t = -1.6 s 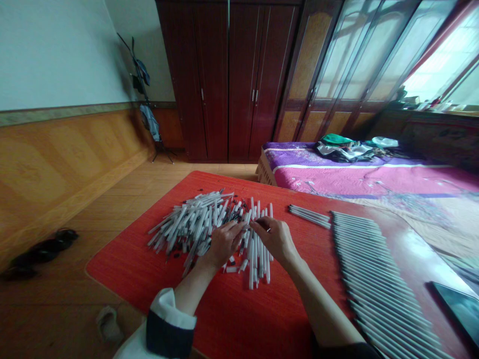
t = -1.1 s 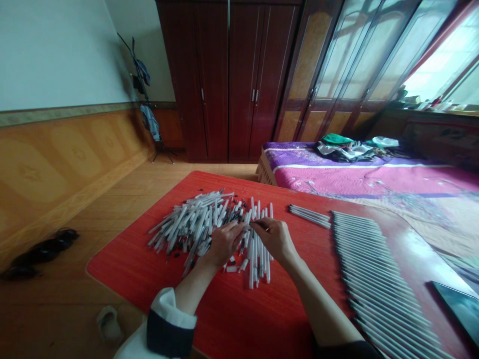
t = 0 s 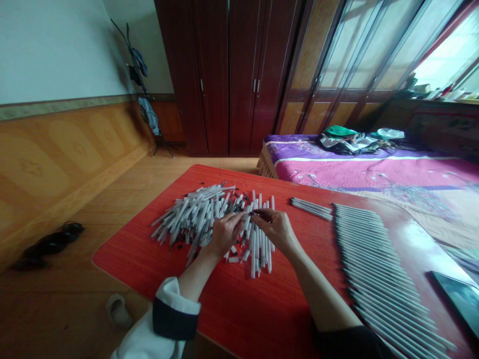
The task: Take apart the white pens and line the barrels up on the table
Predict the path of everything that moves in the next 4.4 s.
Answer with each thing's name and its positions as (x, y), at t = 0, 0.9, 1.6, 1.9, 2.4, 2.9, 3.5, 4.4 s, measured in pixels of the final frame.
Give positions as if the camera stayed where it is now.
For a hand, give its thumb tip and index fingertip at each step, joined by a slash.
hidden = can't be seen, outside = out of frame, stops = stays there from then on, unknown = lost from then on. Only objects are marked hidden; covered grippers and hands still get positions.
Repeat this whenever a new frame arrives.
white pen: (241, 216) (225, 212) (234, 213) (234, 213) (234, 215) (238, 216) (300, 208) (311, 220)
translucent pen cap: hidden (245, 240) (247, 225) (246, 224) (245, 225) hidden hidden hidden
left hand: (244, 221)/(247, 214) (223, 204)/(224, 205) (226, 204)/(226, 204) (227, 204)/(227, 205) (229, 207)/(228, 206) (231, 207)/(232, 209) (235, 210)/(234, 204) (226, 205)/(225, 203)
right hand: (254, 217)/(250, 215) (249, 243)/(249, 246) (250, 228)/(247, 231) (246, 226)/(244, 227) (245, 226)/(241, 227) (249, 225)/(247, 227) (311, 214)/(307, 215) (268, 225)/(269, 228)

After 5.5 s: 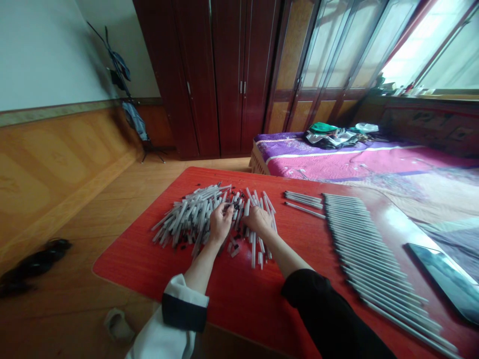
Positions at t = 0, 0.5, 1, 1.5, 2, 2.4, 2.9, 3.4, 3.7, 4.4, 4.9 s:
white pen barrel: (227, 207) (235, 209) (227, 210) (227, 210) (227, 210) (228, 210) (227, 212) (236, 216) (238, 212) (241, 215) (241, 215)
thin ink refill: hidden hidden hidden hidden hidden hidden (251, 217) (251, 221) (278, 188) (272, 191) (268, 193)
left hand: (233, 207)/(234, 206) (243, 216)/(248, 208) (235, 210)/(236, 207) (235, 210)/(234, 206) (235, 210)/(235, 207) (236, 210)/(235, 208) (237, 208)/(238, 207) (244, 213)/(243, 213) stops
right hand: (246, 216)/(250, 216) (243, 211)/(248, 214) (247, 213)/(249, 224) (247, 229)/(250, 228) (242, 229)/(247, 228) (242, 229)/(245, 228) (249, 219)/(248, 225) (245, 228)/(245, 231) (268, 191)/(265, 194) (264, 195)/(261, 200) (260, 198)/(257, 202)

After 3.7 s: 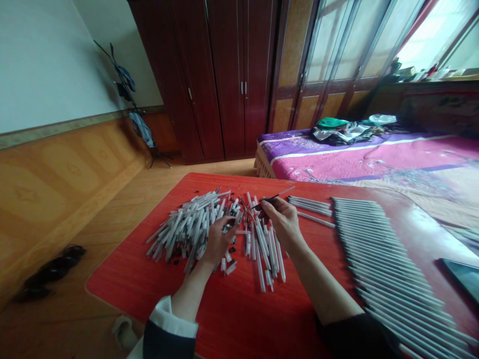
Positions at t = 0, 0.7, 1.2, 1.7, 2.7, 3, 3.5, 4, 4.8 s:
thin ink refill: (273, 197) (266, 201) (262, 203) (243, 217) hidden hidden hidden hidden hidden
left hand: (238, 224)/(239, 222) (238, 226)/(240, 224) (239, 227)/(240, 224) (240, 227)/(240, 224) (229, 219)/(229, 215) (239, 224)/(236, 220) (237, 224)/(235, 220) (241, 226)/(239, 221) (240, 228)/(241, 224)
right hand: (262, 202)/(259, 205) (256, 206)/(255, 211) (253, 209)/(251, 213) (246, 217)/(243, 216) (238, 249)/(237, 251) (242, 229)/(238, 229) (241, 224)/(237, 221) (251, 211)/(248, 210) (248, 214)/(247, 212)

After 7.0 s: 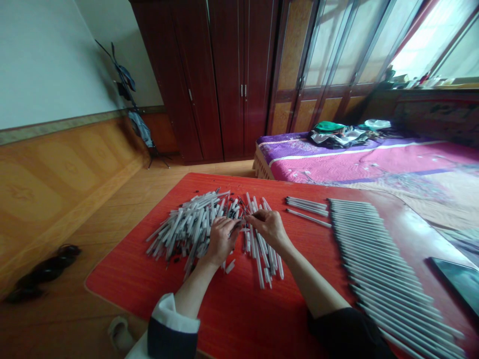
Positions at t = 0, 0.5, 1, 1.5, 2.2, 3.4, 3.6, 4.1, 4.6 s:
white pen barrel: (234, 225) (234, 225) (234, 226) (234, 225) (236, 224) (220, 221) (220, 220) (225, 218) (227, 219)
translucent pen cap: (230, 266) (230, 266) (230, 266) (230, 266) (230, 266) (229, 269) (230, 263) (245, 221) (243, 223)
left hand: (241, 226)/(242, 223) (241, 226)/(242, 223) (241, 226)/(243, 223) (242, 226)/(243, 223) (242, 227)/(243, 224) (220, 213)/(221, 212) (216, 211)/(216, 211) stops
right hand: (246, 217)/(247, 221) (248, 214)/(244, 216) (247, 216)/(246, 219) (247, 216)/(245, 218) (247, 218)/(245, 220) (231, 275)/(232, 271) (233, 266)/(234, 265) (248, 222)/(248, 221) (243, 225)/(241, 223)

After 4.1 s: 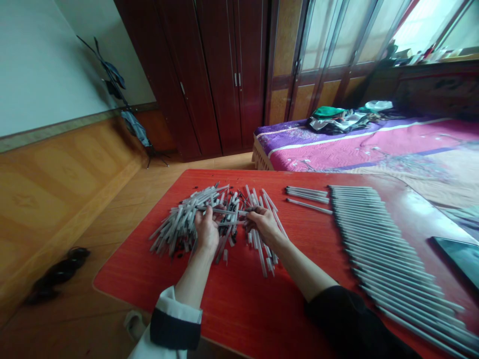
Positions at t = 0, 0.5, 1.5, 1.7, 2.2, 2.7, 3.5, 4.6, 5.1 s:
white pen barrel: (223, 211) (225, 212) (227, 214) (231, 214) (308, 202) (306, 200) stops
left hand: (210, 204)/(211, 205) (213, 205)/(214, 206) (219, 207)/(220, 207) (225, 209)/(226, 207) (239, 215)/(235, 206) (238, 215)/(232, 206) (228, 215)/(230, 212) (216, 206)/(218, 210) (225, 209)/(226, 215)
right hand: (247, 214)/(247, 213) (243, 217)/(240, 215) (241, 216)/(237, 218) (242, 219)/(240, 219) (319, 211)/(315, 214) (316, 206)/(312, 207) (258, 216)/(259, 219) (246, 216)/(248, 218) (247, 217)/(249, 218)

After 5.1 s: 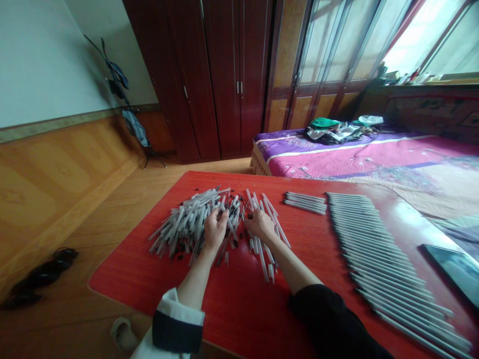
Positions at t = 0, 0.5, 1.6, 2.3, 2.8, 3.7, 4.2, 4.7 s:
white pen barrel: (222, 214) (229, 219) (233, 218) (229, 215) (222, 216) (237, 222) stops
thin ink refill: (249, 217) (248, 213) (257, 197) (238, 206) hidden hidden hidden hidden
left hand: (228, 211)/(228, 217) (237, 216)/(238, 212) (237, 218)/(238, 215) (233, 216)/(233, 212) (227, 212)/(228, 211) (243, 223)/(245, 220) stops
right hand: (248, 220)/(250, 222) (249, 214)/(249, 219) (263, 189)/(262, 193) (241, 208)/(236, 206) (242, 238)/(243, 243) (246, 218)/(244, 223) (253, 210)/(249, 211) (250, 214)/(247, 213)

